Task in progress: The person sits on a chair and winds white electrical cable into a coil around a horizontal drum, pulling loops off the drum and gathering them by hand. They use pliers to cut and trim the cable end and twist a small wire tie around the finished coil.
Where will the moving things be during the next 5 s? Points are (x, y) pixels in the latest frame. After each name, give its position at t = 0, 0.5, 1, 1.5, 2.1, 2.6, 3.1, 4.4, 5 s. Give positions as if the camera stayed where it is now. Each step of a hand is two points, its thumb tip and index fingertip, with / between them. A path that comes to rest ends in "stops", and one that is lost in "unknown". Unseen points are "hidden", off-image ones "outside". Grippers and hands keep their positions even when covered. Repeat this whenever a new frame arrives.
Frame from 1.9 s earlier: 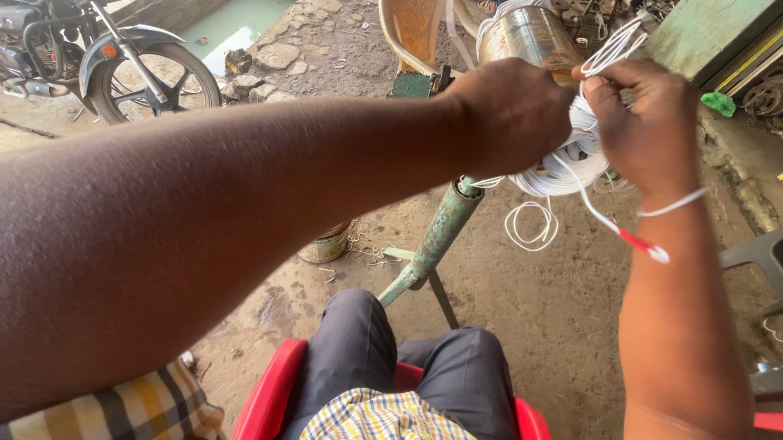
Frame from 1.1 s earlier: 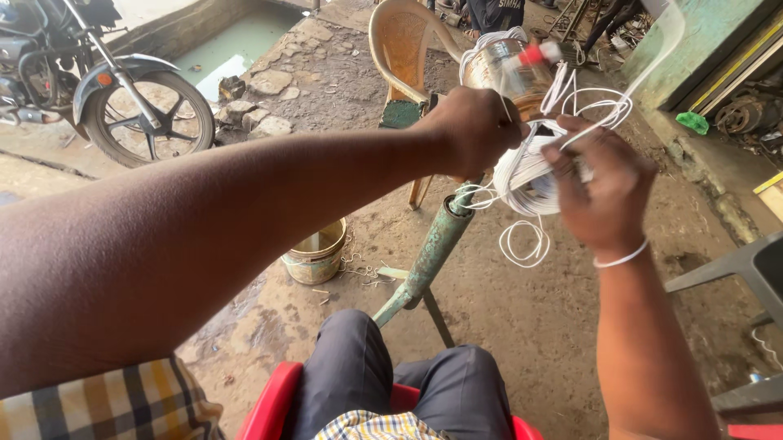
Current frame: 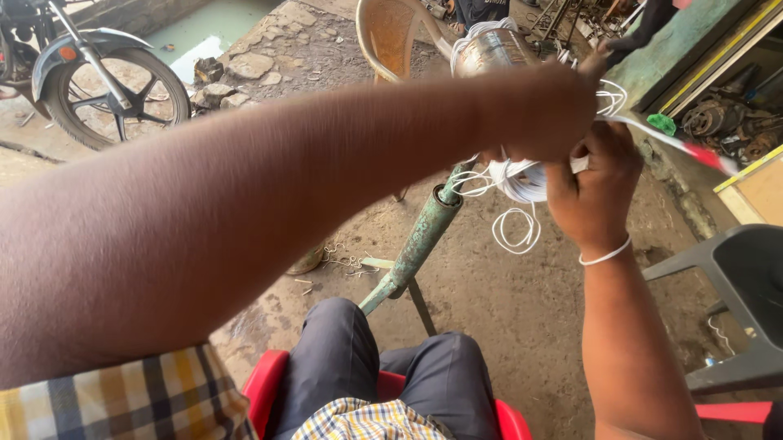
white wire lead with red tip: (667, 139) (660, 184) (652, 179) (631, 182) (641, 167) (659, 159) (655, 170) (673, 185) (673, 185)
plain white wire lead: hidden hidden hidden hidden hidden hidden hidden (515, 95) (585, 235)
left hand: (560, 133)/(565, 117) (605, 151)/(591, 159) (581, 173)/(586, 176) (597, 143)/(598, 146) (578, 172)/(600, 174) (610, 175)/(608, 183) (589, 190)/(593, 190) (617, 41)/(625, 53) (582, 176)/(578, 174)
right hand: (544, 142)/(571, 153) (654, 184)/(629, 184) (650, 217)/(680, 188) (627, 195)/(637, 196) (657, 178)/(657, 186) (681, 164)/(698, 171) (678, 175)/(683, 182) (530, 191)/(548, 170) (576, 250)/(598, 230)

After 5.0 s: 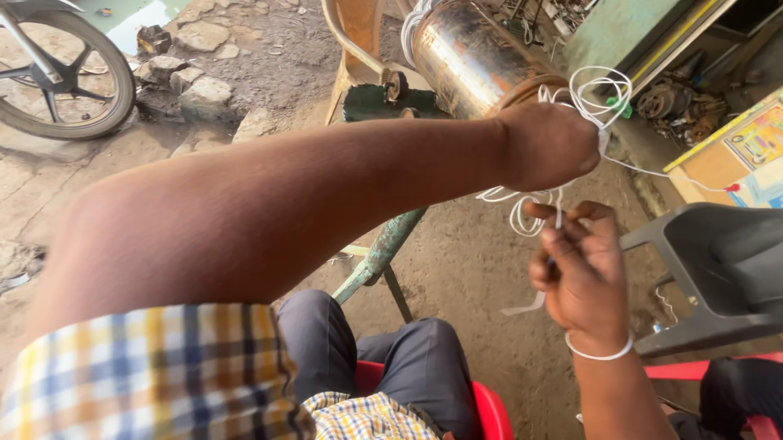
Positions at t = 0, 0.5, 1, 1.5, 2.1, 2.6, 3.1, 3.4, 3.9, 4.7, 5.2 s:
white wire lead with red tip: (667, 176) (667, 176) (667, 176) (667, 176) (667, 176) (667, 176) (667, 176) (667, 176) (667, 176) (667, 176) (625, 200)
plain white wire lead: (559, 220) (574, 212) (550, 204) (603, 199) (619, 205) (625, 200) (622, 203) (551, 242) (681, 154) (645, 184) (618, 217)
left hand: (557, 161)/(552, 159) (560, 172)/(563, 175) (542, 176)/(541, 182) (535, 176)/(537, 178) (562, 182)/(547, 189) (560, 198)/(539, 204) (540, 180)/(537, 198) (539, 184)/(541, 200) (628, 151)/(660, 125) (593, 146)/(592, 144) (527, 131)/(510, 139)
right hand: (552, 235)/(573, 215) (580, 220)/(565, 221) (565, 226)/(555, 227) (635, 224)/(628, 224) (650, 225)/(642, 224) (661, 216)/(658, 217) (694, 232)/(684, 243) (570, 280)/(559, 269) (746, 176)/(746, 179) (745, 137)/(750, 122) (611, 229)/(593, 156)

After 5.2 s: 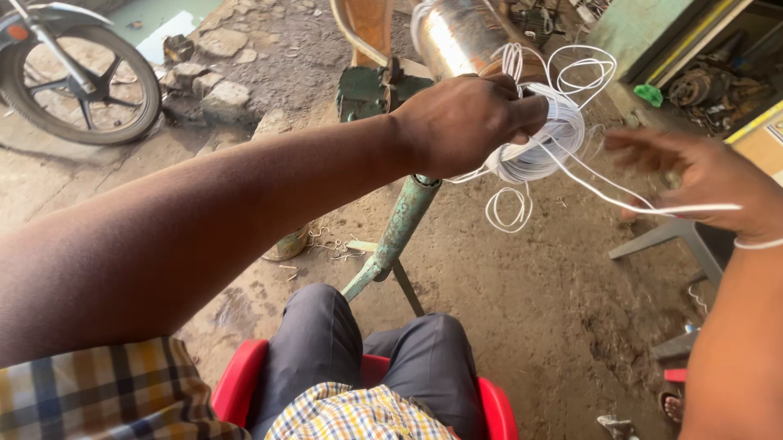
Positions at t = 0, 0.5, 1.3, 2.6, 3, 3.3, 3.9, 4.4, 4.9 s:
white wire lead with red tip: (606, 181) (592, 119) hidden (557, 54) (566, 86) (594, 157) (470, 211) stops
plain white wire lead: (624, 205) (494, 164) hidden (573, 9) (592, 21) (631, 50) (644, 110) (581, 114) (572, 121)
left hand: (525, 118)/(510, 128) (443, 89)/(448, 79) (467, 130)/(418, 53) (473, 108)/(458, 71) (459, 49)/(494, 31) (499, 96)/(496, 77) (467, 112)/(494, 78) (478, 129)/(503, 85) (482, 135)/(495, 92)
right hand: (623, 220)/(604, 144) (497, 105)/(498, 88) (495, 81)/(502, 78) (495, 75)/(496, 60) (487, 85)/(510, 71) (522, 82)/(519, 72) (561, 104)/(581, 104) (590, 115)/(604, 118) (569, 110)/(569, 125)

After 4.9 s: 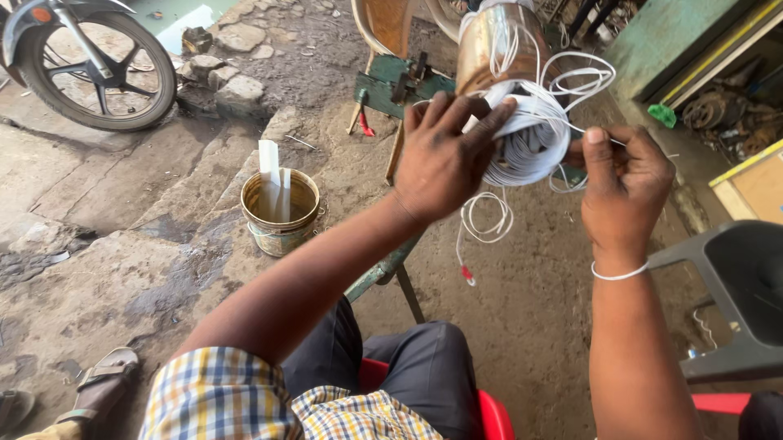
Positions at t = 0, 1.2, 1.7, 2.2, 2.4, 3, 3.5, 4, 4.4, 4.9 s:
plain white wire lead: (593, 134) (567, 165) (566, 184) (554, 185) stops
small loop of white wire: (487, 218) (487, 218) (487, 218) (487, 218) (487, 218) (497, 223) (507, 225) (559, 225) (567, 183) hidden
left hand: (497, 144)/(514, 100) (513, 153)/(537, 128) (559, 165)/(585, 145) (564, 166)/(597, 147) (566, 164)/(598, 143) (561, 164)/(599, 143) (559, 162)/(611, 145) (559, 153)/(616, 139) (569, 166)/(611, 139) (570, 167)/(608, 141)
right hand: (589, 124)/(587, 139) (571, 180)/(578, 185) (579, 202)/(585, 204) (561, 226)/(584, 231) (487, 238)/(505, 230) (509, 235)/(514, 217) (555, 222)/(573, 197) (567, 237)/(558, 236) (577, 180)/(567, 162) (551, 161)/(557, 173)

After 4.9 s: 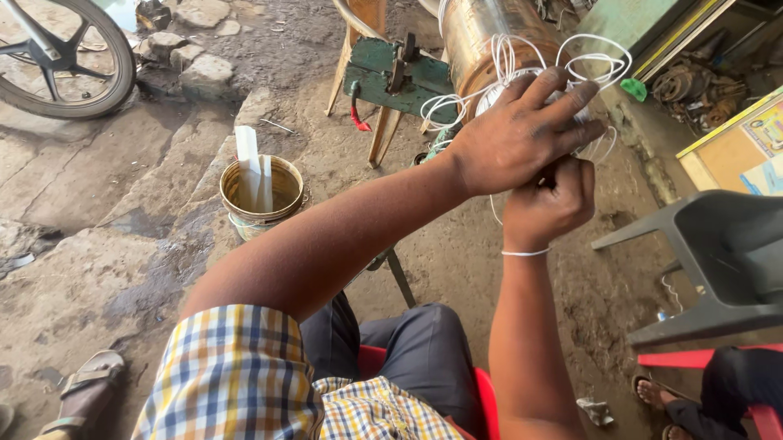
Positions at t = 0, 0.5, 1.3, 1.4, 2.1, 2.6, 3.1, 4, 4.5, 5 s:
small loop of white wire: hidden hidden (584, 177) (580, 171) (561, 160) hidden hidden hidden hidden hidden
right hand: (543, 141)/(550, 153) (517, 187)/(515, 173) (568, 195)/(583, 172) (549, 185)/(559, 163) (534, 174)/(548, 159) (531, 173)/(543, 147) (538, 170)/(536, 154) (529, 177)/(549, 158) (534, 154)/(539, 133) (510, 200)/(507, 185)

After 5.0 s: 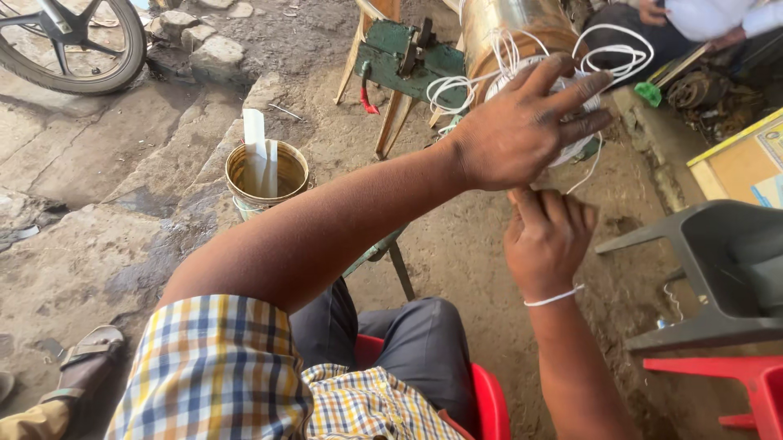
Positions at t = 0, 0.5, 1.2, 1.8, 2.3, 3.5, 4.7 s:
white wire lead with red tip: (510, 209) (510, 209) (510, 209) (532, 205) (533, 180) hidden (535, 189)
plain white wire lead: (590, 171) (594, 157) (587, 164) (562, 179) (560, 178) (570, 160) (562, 176)
left hand: (559, 145)/(606, 111) (565, 139)/(617, 110) (573, 141)/(625, 110) (582, 141)/(636, 110) (576, 149)/(627, 110) (584, 146)/(636, 113) (579, 141)/(627, 108)
right hand: (517, 197)/(515, 182) (598, 157)/(576, 160) (576, 185)/(581, 165) (493, 196)/(558, 180) (533, 183)/(584, 165) (543, 178)/(568, 172) (559, 183)/(564, 171)

